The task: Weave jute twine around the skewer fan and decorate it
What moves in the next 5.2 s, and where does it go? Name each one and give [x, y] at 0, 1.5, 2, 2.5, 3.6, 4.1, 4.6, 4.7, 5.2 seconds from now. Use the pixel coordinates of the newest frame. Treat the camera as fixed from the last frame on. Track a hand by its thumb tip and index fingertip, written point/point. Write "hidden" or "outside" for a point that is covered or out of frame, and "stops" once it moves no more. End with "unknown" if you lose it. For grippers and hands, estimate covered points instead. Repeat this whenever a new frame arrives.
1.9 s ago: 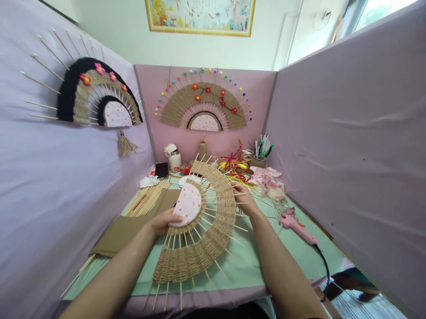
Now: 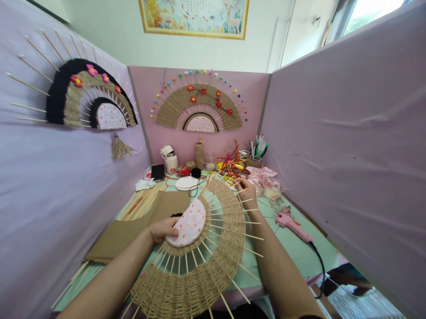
jute twine strand: [237, 183] [230, 174] [229, 178] [228, 181] [231, 173] [226, 178] [230, 181] [230, 181] [235, 183]
left hand: [176, 236]/[192, 226] [176, 240]/[193, 229] [177, 241]/[194, 229] [178, 243]/[195, 233] [178, 241]/[195, 229] [178, 238]/[195, 226] [184, 235]/[195, 223] [186, 234]/[196, 222] [188, 232]/[196, 221]
right hand: [233, 181]/[233, 184] [229, 172]/[229, 172] unknown

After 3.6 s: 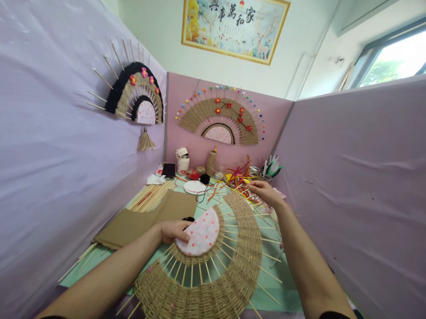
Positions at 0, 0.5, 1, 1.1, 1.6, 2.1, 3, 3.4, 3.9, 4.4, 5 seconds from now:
jute-woven skewer fan: [214, 258] [214, 254] [214, 251] [214, 250] [213, 251] [213, 250] [214, 246] [218, 247] [216, 246] stops
jute twine strand: [246, 186] [240, 190] [242, 194] [243, 194] [246, 197] [249, 194] [244, 198] [243, 202] hidden hidden hidden
left hand: [188, 243]/[203, 235] [188, 240]/[202, 231] [193, 237]/[203, 228] [195, 237]/[203, 227] [197, 235]/[204, 227] [196, 235]/[204, 227] [198, 233]/[205, 224] [206, 232]/[200, 230] [220, 196]/[216, 191] [229, 181]/[227, 188] [225, 186]/[223, 189]
right hand: [248, 187]/[247, 188] [237, 190]/[236, 193] unknown

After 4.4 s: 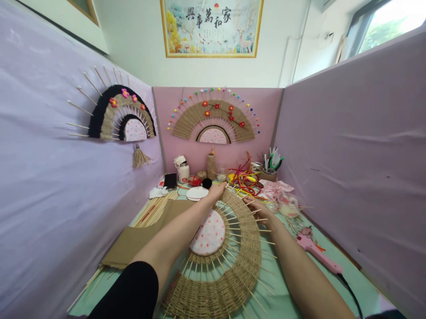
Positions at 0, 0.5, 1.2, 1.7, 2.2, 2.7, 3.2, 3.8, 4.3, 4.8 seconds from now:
jute-woven skewer fan: [224, 253] [224, 250] [223, 250] [222, 251] [222, 251] [222, 252] [221, 254] [220, 256] [220, 254] [215, 253]
left hand: [228, 182]/[228, 190] [226, 188]/[224, 192] [227, 189]/[225, 189] [225, 188]/[225, 190] [227, 187]/[230, 189] [226, 187]/[230, 188] [227, 187]/[230, 188] [230, 193]/[235, 192] [230, 192]/[236, 187] [223, 191]/[229, 186]
right hand: [243, 200]/[243, 201] [242, 200]/[243, 202] [242, 200]/[243, 202] [242, 200]/[243, 203] [243, 200]/[243, 201] [245, 195]/[245, 197] [247, 194]/[246, 195] [247, 201]/[245, 199] [248, 202]/[245, 200] [251, 196]/[251, 198]

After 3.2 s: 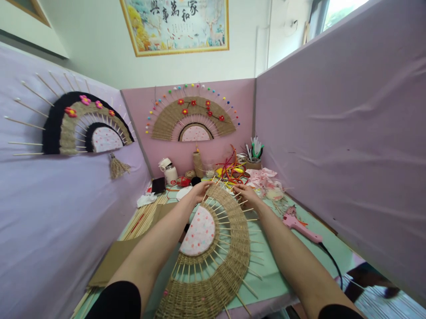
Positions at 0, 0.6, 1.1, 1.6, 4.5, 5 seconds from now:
jute twine strand: [232, 187] [231, 190] [231, 191] [234, 187] [219, 199] [222, 194]
right hand: [233, 187]/[233, 188] [233, 193]/[232, 192] [234, 195]/[232, 193] [237, 188]/[237, 189] [226, 200]/[220, 200] [227, 193]/[225, 195]

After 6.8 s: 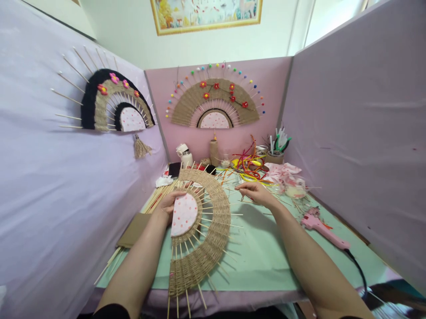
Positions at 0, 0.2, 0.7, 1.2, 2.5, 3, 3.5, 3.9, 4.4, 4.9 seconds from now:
jute-woven skewer fan: [202, 222] [201, 220] [202, 216] [201, 213] [203, 196] [193, 191] [191, 189] [185, 185] [178, 184] [175, 182]
jute twine strand: [235, 190] [234, 190] [229, 194] [231, 192] [234, 189] [245, 177] [237, 160] [231, 145] [224, 120] [224, 88]
left hand: [187, 195]/[194, 188] [186, 194]/[195, 188] [186, 193]/[193, 191] [184, 192]/[189, 189] [181, 187]/[184, 181] [168, 185]/[172, 181] [165, 184]/[170, 179] [159, 181]/[162, 177] [154, 180]/[160, 175] [152, 178]/[156, 176]
right hand: [239, 189]/[236, 190] [238, 192]/[233, 191] [233, 198]/[228, 197] [235, 194]/[231, 192] [237, 189]/[234, 190] [251, 176]/[248, 181] unknown

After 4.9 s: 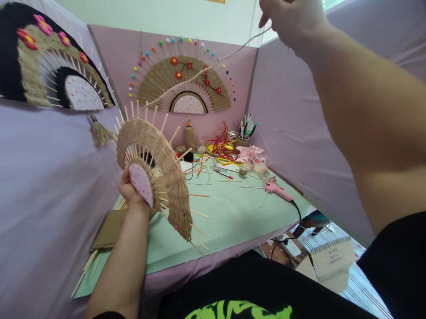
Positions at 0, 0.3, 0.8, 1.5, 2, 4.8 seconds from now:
jute-woven skewer fan: [156, 171] [161, 173] [189, 182] [196, 188] [197, 190] [188, 173]
jute twine strand: [208, 68] [220, 121] [221, 164] [221, 162] [224, 169] [233, 200]
left hand: [127, 169]/[132, 166] [131, 170]/[135, 167] [161, 172]/[164, 167] [171, 174]/[176, 165] [172, 177]/[176, 175] [165, 175]/[168, 169]
right hand: outside/[261, 25] [257, 114]/[255, 126] [222, 170]/[218, 167] [224, 155]/[217, 159] [220, 169]/[217, 170] unknown

